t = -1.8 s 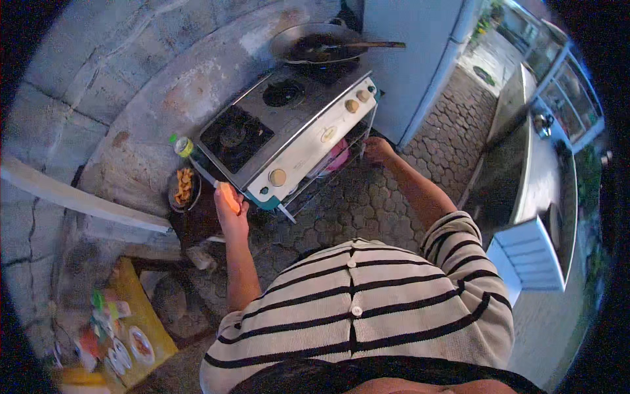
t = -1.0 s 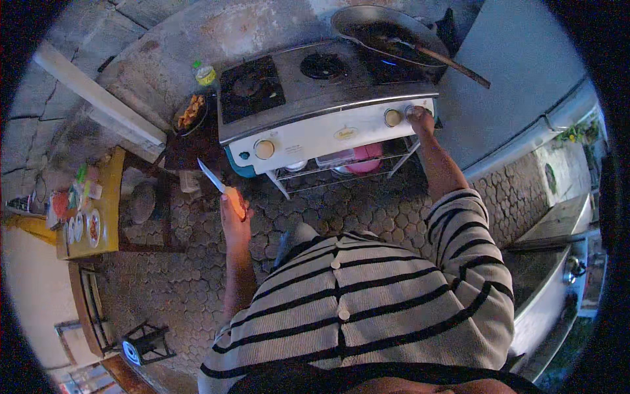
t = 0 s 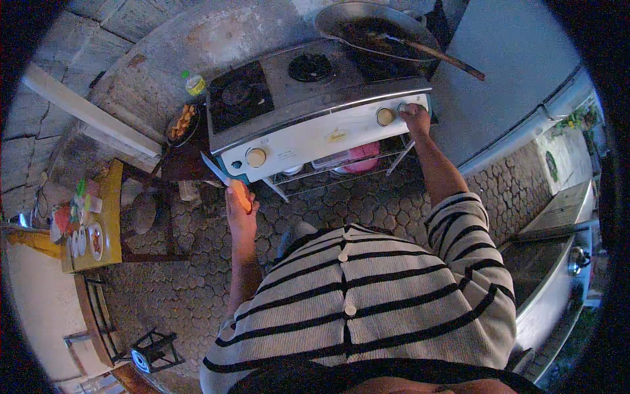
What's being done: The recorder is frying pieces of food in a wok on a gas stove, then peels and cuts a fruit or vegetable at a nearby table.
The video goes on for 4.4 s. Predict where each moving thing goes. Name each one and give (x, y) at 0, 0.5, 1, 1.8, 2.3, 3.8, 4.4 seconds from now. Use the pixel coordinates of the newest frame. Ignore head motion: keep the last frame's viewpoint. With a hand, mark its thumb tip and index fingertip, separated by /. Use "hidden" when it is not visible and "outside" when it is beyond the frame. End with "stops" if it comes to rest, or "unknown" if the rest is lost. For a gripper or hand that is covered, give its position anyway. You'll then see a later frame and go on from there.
small kitchen knife: (222, 175) (218, 179) (218, 181) (215, 183) (291, 158) (100, 337) (75, 313)
partly peeled orange sweet potato: (241, 195) (238, 197) (238, 198) (235, 201) (295, 189) (100, 327) (78, 307)
left hand: (231, 191)/(239, 184) (223, 194)/(234, 188) (231, 195)/(237, 189) (224, 195)/(231, 190) (288, 179)/(300, 176) (98, 336)/(96, 320) (77, 315)/(77, 303)
right hand: (400, 114)/(407, 107) (400, 115)/(406, 107) (403, 112)/(413, 107) (399, 115)/(408, 106) (333, 152)/(323, 164) (99, 331)/(84, 325) (75, 308)/(67, 306)

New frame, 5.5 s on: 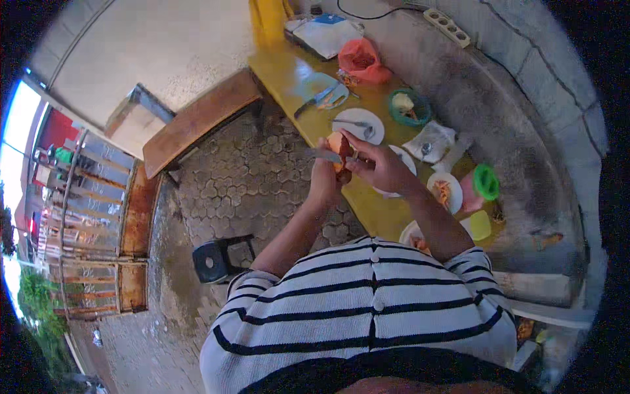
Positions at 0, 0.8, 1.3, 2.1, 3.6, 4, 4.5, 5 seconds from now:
small kitchen knife: (338, 159) (382, 118) (355, 81) (323, 44) (326, 35) (321, 29) (322, 32) (332, 27)
partly peeled orange sweet potato: (338, 150) (383, 123) (351, 94) (324, 48) (336, 44) (336, 43) (333, 48) (338, 56)
left hand: (319, 140)/(341, 148) (381, 112)/(389, 129) (344, 81)/(355, 95) (321, 38)/(331, 44) (332, 37)/(336, 48) (330, 34)/(337, 47) (331, 42)/(334, 52) (335, 46)/(348, 54)
right hand: (350, 167)/(345, 128) (390, 128)/(394, 113) (361, 89)/(362, 79) (325, 48)/(333, 36) (328, 40)/(335, 24) (325, 35)/(334, 21) (327, 37)/(332, 22) (331, 37)/(336, 28)

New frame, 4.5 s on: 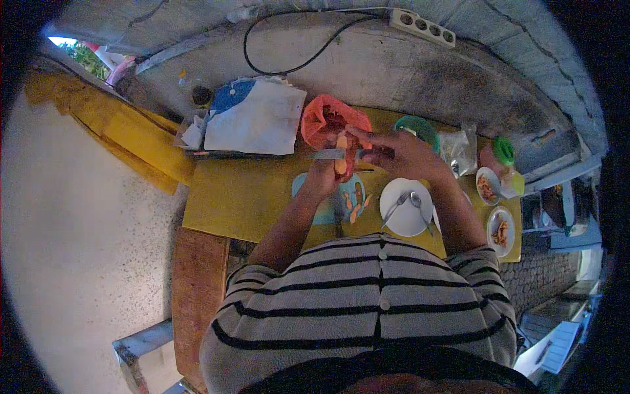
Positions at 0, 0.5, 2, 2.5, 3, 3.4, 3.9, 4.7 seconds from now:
small kitchen knife: (348, 155) (348, 133) (340, 141) (347, 149) (343, 141) (353, 108) (336, 155) (333, 152)
partly peeled orange sweet potato: (345, 156) (354, 160) (343, 155) (341, 145) (339, 153) (330, 140) (334, 137) (338, 139)
left hand: (338, 149)/(345, 157) (343, 150)/(355, 145) (328, 144)/(336, 138) (347, 150)/(334, 127) (345, 156)/(332, 134) (314, 134)/(327, 122) (309, 124)/(337, 121) (311, 130)/(339, 132)
right hand: (366, 161)/(351, 127) (371, 157)/(358, 132) (363, 155)/(349, 129) (365, 154)/(350, 129) (366, 153)/(352, 128) (374, 136)/(367, 107) (352, 163)/(347, 119) (350, 154)/(342, 115)

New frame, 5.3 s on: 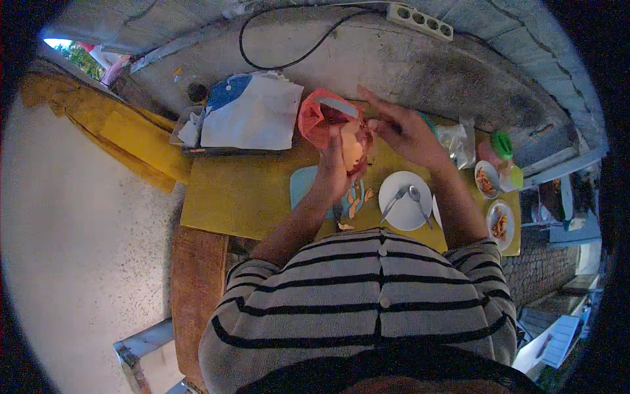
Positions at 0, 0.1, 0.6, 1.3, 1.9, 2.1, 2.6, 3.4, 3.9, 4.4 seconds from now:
small kitchen knife: (352, 112) (345, 143) (335, 147) (345, 141) (333, 143) (333, 135) (338, 143) (350, 132) (341, 162) (343, 158)
partly peeled orange sweet potato: (352, 147) (343, 136) (341, 137) (343, 137) (338, 146) (337, 145) (340, 154) (317, 143) (335, 142) (334, 142)
left hand: (328, 128)/(362, 135) (323, 126)/(355, 130) (341, 139)/(350, 140) (343, 135)/(347, 133) (312, 129)/(338, 126) (311, 133)/(337, 125) (321, 138)/(348, 131) (293, 129)/(318, 125) (313, 140)/(339, 141) (322, 143)/(332, 134)
right hand: (373, 129)/(363, 99) (367, 144)/(356, 113) (359, 155)/(352, 129) (364, 147)/(354, 119) (360, 151)/(346, 121) (357, 150)/(346, 120) (365, 153)/(347, 128) (366, 144)/(358, 114) (356, 168)/(341, 125) (361, 166)/(349, 127)

